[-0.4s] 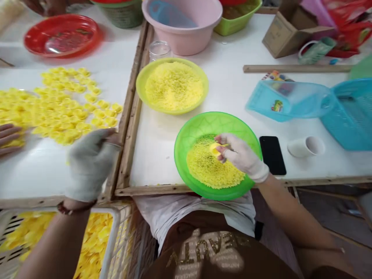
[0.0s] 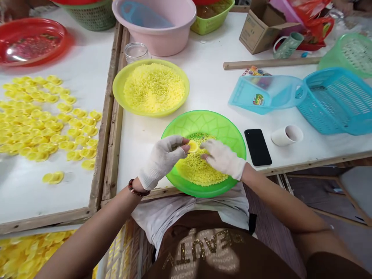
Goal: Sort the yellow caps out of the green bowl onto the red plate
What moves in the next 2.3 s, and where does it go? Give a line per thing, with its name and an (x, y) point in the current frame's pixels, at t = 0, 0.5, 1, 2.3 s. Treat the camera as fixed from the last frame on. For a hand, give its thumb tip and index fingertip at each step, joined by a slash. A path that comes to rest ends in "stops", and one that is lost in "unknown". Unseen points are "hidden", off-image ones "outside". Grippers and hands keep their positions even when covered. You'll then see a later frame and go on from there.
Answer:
small yellow cap: (191, 146) (199, 149) (206, 155) (196, 152)
left hand: (194, 146)/(191, 144) (198, 149)/(195, 153) (206, 153)/(203, 154) (195, 151)/(195, 152)
right hand: (200, 157)/(199, 153) (203, 137)/(207, 148) (224, 117)/(217, 131) (211, 144)/(208, 150)

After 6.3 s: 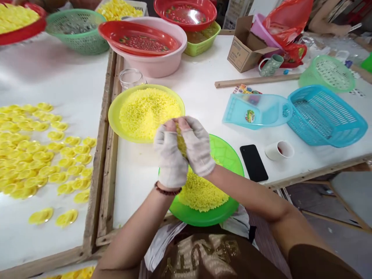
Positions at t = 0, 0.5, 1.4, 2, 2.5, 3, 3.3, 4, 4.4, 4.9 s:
yellow bowl of beads: (146, 113) (146, 113) (146, 113) (146, 113) (146, 113) (146, 113) (146, 113) (146, 113) (172, 111) (160, 114)
handful of yellow beads: hidden hidden (145, 111) (205, 167) hidden hidden hidden hidden hidden hidden
left hand: (171, 121)/(178, 122) (182, 141)/(182, 142) (136, 100)/(139, 101) (197, 150)/(200, 142) (174, 170)/(176, 172) (146, 163)/(150, 159) (145, 164)/(146, 163) (126, 148)/(126, 141) unknown

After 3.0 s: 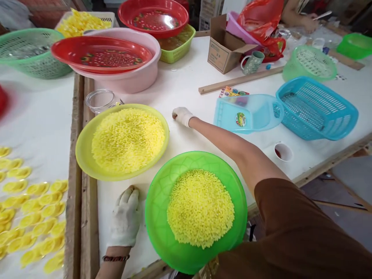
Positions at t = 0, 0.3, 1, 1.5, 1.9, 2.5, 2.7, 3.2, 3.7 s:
yellow bowl of beads: (123, 141) (123, 141) (123, 141) (158, 130) (150, 139) stops
left hand: (135, 198)/(139, 191) (132, 204)/(133, 201) (102, 198)/(103, 184) unknown
right hand: (176, 120)/(173, 120) (170, 132)/(167, 132) (168, 140)/(168, 136) (177, 125)/(176, 124) (72, 198)/(42, 183) (34, 232)/(16, 227) (21, 241)/(1, 235) outside (79, 82)/(93, 78)

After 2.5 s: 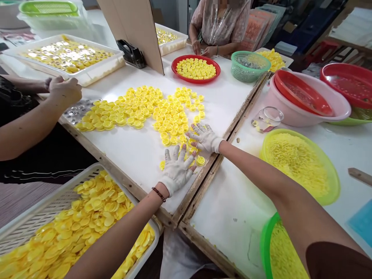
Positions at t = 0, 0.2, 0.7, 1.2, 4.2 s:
red patterned plate: (303, 94) (303, 94) (303, 94) (297, 88) (228, 184)
left hand: (194, 166)/(195, 154) (187, 163)/(188, 152) (174, 157)/(177, 146) (194, 161)/(208, 161) outside
right hand: (192, 144)/(187, 133) (186, 142)/(182, 131) (184, 129)/(183, 114) (296, 98)/(299, 100) unknown

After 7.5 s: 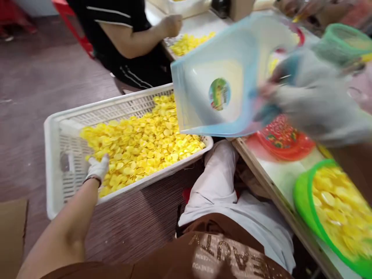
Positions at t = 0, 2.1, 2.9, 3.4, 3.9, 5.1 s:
translucent blue scoop: (230, 81) (156, 105) outside outside stops
heap of yellow caps: hidden (149, 100) outside outside stops
right hand: (232, 93)/(236, 92) (210, 97)/(211, 96) outside outside (339, 205)/(324, 197) outside

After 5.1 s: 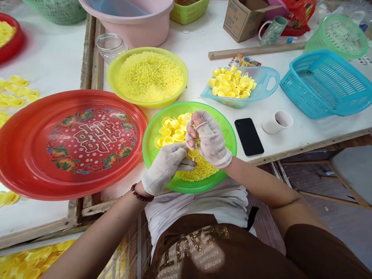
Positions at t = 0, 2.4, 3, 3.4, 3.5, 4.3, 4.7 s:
small yellow cap: hidden (135, 145) (135, 135) (136, 133) stops
left hand: (192, 150)/(194, 149) (127, 143)/(127, 149) (129, 134)/(131, 137) (136, 144)/(138, 144) (135, 143)/(137, 142) (177, 166)/(177, 164) (176, 151)/(180, 145)
right hand: (191, 110)/(195, 125) (185, 177)/(188, 168) (184, 172)/(190, 172) (185, 172)/(190, 172) (185, 172)/(189, 172) (186, 176)/(187, 171) (191, 126)/(194, 137)

